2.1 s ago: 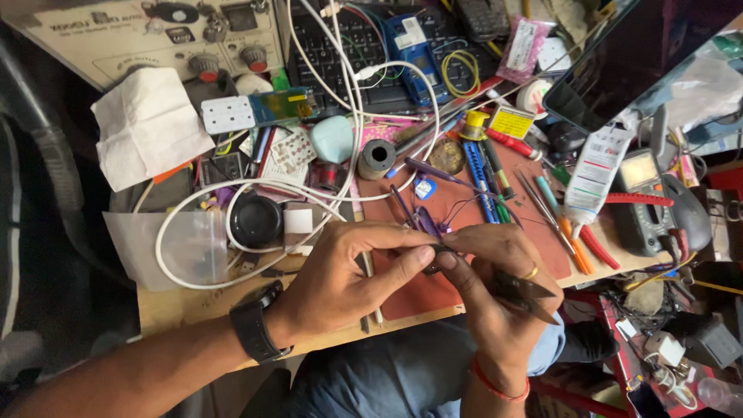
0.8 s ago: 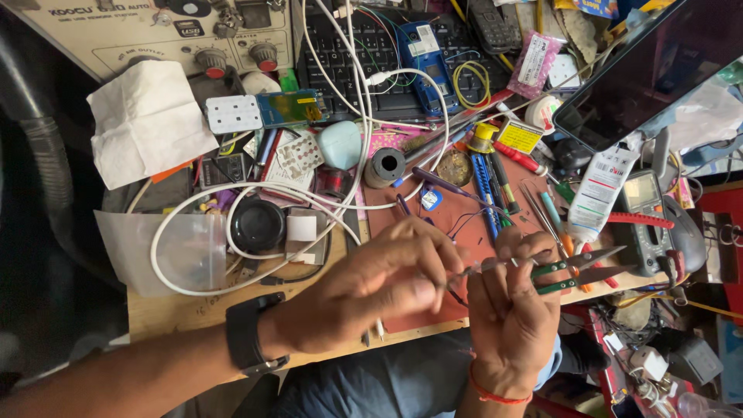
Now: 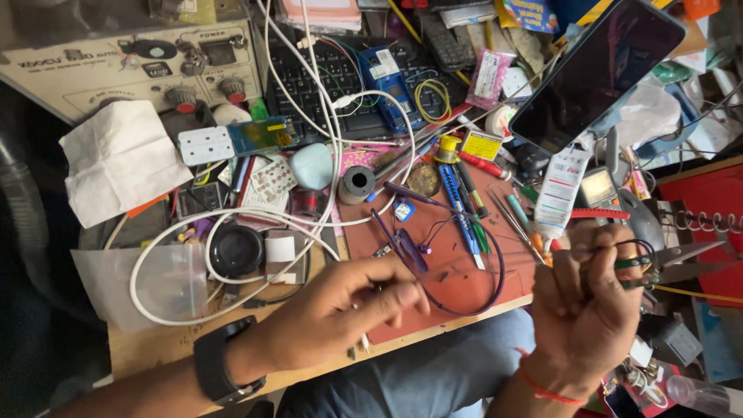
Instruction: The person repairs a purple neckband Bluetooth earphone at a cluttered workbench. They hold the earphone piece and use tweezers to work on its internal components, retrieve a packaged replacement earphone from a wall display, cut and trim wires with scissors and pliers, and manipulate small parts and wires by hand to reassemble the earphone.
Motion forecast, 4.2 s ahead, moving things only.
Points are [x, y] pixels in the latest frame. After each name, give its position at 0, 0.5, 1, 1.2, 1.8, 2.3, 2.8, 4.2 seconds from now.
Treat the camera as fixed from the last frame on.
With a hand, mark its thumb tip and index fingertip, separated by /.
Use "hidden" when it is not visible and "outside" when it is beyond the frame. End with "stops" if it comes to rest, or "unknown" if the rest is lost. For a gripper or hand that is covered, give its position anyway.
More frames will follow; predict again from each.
green-handled thread snips: [656, 267] [540, 197] [525, 191] stops
black earbud with thin wire: hidden [329, 234] [355, 253] [379, 293] [408, 312] [409, 304] [407, 308] [437, 381]
black earbud with thin wire: hidden hidden hidden hidden [361, 316] [389, 298] [387, 300] [340, 230]
left hand: [410, 296]/[417, 309] [359, 234]/[366, 221] [360, 271]/[388, 222] [384, 299]/[390, 265] [410, 334]/[418, 302] [402, 320]/[396, 278] [401, 318]/[390, 276] outside/[476, 383]
right hand: [611, 253]/[603, 248] [528, 202]/[548, 180] [514, 200]/[532, 173] [538, 209]/[551, 192] [417, 333]/[432, 283] [427, 303]/[434, 289] [413, 318]/[419, 291] [442, 380]/[479, 347]

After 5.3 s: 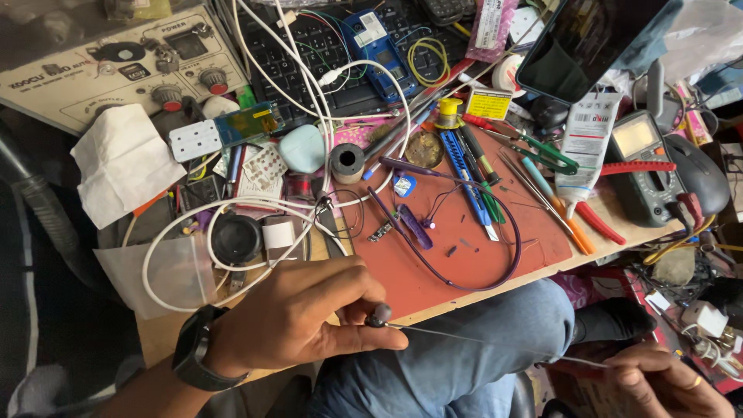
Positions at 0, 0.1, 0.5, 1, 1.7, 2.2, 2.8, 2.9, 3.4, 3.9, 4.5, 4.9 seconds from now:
red-handled cutting pliers: [605, 189] [605, 189] [605, 189] [605, 189] [597, 212] [680, 222] [595, 349] [531, 359] [498, 334] [493, 334] [491, 331] [514, 339]
black earbud with thin wire: [447, 334] [451, 334] [478, 416] [473, 384] [465, 326] [459, 312] [455, 302] [455, 302] [453, 308] [453, 304] [451, 301] [451, 298]
left hand: [398, 346]/[368, 309] [397, 340]/[368, 310] [453, 417]/[478, 384] [459, 390]/[462, 373] [450, 330]/[451, 320] [444, 311]/[445, 305] [443, 300]/[446, 289] [442, 303]/[445, 292] [442, 309]/[447, 299] [437, 305]/[447, 292] [437, 301]/[445, 289] [439, 299]/[448, 288]
right hand: [621, 362]/[616, 366] [636, 365]/[631, 362] outside [502, 389]/[508, 373] [600, 224]/[628, 168] [675, 258]/[692, 187] [628, 375]/[565, 324] [517, 372]/[535, 317] [501, 320]/[506, 276] [497, 322]/[500, 274] [503, 324]/[503, 276] [515, 326]/[516, 273]

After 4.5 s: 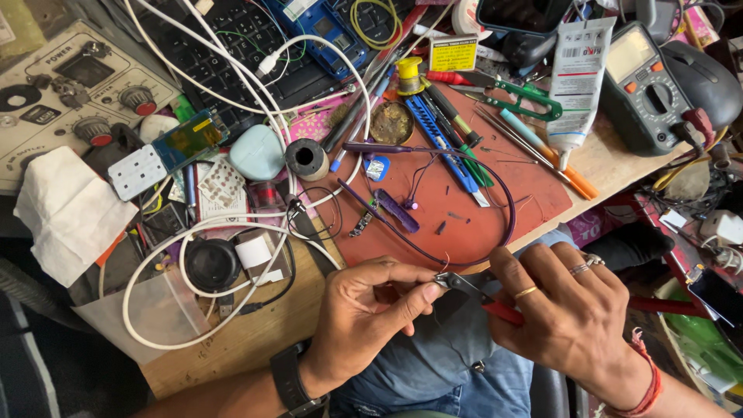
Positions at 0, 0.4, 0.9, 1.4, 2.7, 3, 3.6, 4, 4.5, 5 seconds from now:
red-handled cutting pliers: [497, 302] [520, 305] [498, 295] [498, 295] [492, 296] [504, 305] [509, 316] [500, 305] [570, 250] [615, 220]
left hand: [429, 293]/[436, 277] [430, 292]/[439, 276] [429, 296]/[438, 277] [428, 292]/[439, 273] [427, 292]/[436, 276] [432, 297]/[439, 283] [431, 299]/[442, 283] [430, 302]/[438, 287] [429, 298]/[436, 283] [432, 300]/[431, 292]
right hand: [505, 299]/[496, 252] [518, 299]/[509, 246] [504, 295]/[487, 231] [504, 295]/[490, 231] [500, 294]/[486, 227] [509, 316]/[478, 267] [513, 312]/[491, 249] [508, 305]/[492, 238] [577, 261]/[567, 201] [617, 231]/[625, 171]

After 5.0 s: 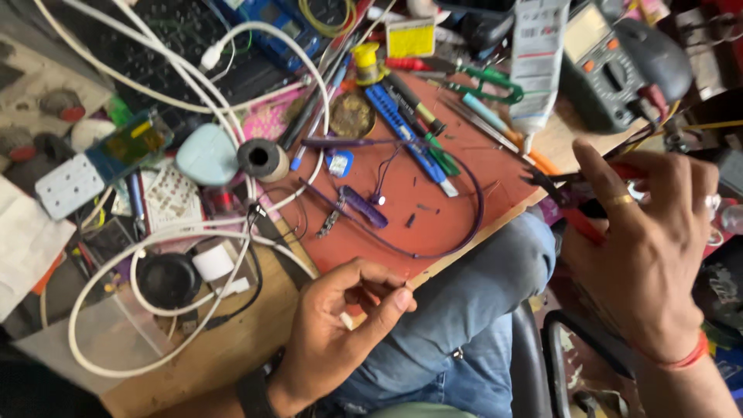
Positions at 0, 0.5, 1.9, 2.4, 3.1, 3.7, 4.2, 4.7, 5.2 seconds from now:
green-handled thread snips: [483, 81] [483, 81] [483, 81] [483, 81] [483, 81] [479, 85] [567, 95] [449, 277] [443, 268]
red-handled cutting pliers: [578, 203] [609, 204] [513, 75] stops
left hand: [403, 298]/[403, 290] [411, 304]/[410, 294] [396, 289]/[406, 276] [407, 296]/[413, 281] [407, 296]/[415, 281] [400, 291]/[409, 272] [398, 289]/[407, 271] stops
right hand: [581, 213]/[586, 153] [614, 217]/[624, 187] [537, 176]/[548, 163] [420, 280]/[418, 259] [433, 268]/[431, 264] [461, 86]/[473, 66] [549, 85]/[571, 79] [430, 283]/[445, 265] [433, 274]/[441, 259]

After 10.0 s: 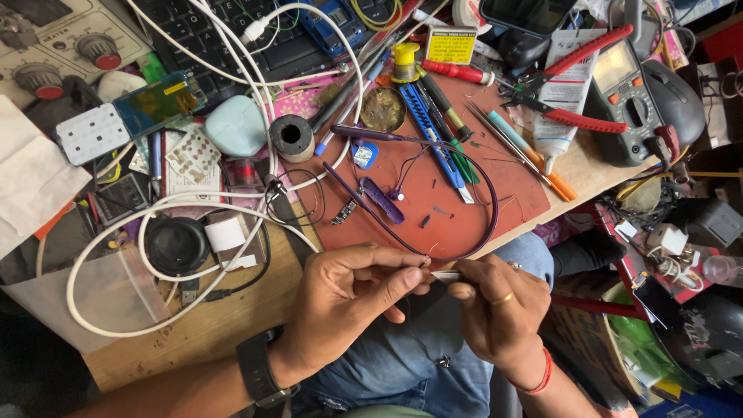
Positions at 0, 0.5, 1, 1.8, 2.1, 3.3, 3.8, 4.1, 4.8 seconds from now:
green-handled thread snips: [455, 276] [449, 269] [460, 267] [543, 123] [513, 137] stops
black earbud with thin wire: [425, 271] [424, 269] [427, 269] [420, 273] [426, 273] [444, 325] [431, 300] stops
left hand: [409, 279]/[423, 261] [409, 277]/[421, 264] [411, 275]/[425, 265] [409, 271]/[422, 264] [410, 277]/[426, 265] [432, 331]/[419, 319] [426, 316]/[416, 299] stops
right hand: [445, 274]/[461, 264] [441, 270]/[457, 256] [456, 267]/[464, 258] [532, 135]/[554, 108] [513, 200]/[526, 159] [460, 316]/[465, 312] [489, 270]/[489, 245] [442, 300]/[440, 273] [438, 291]/[441, 281]

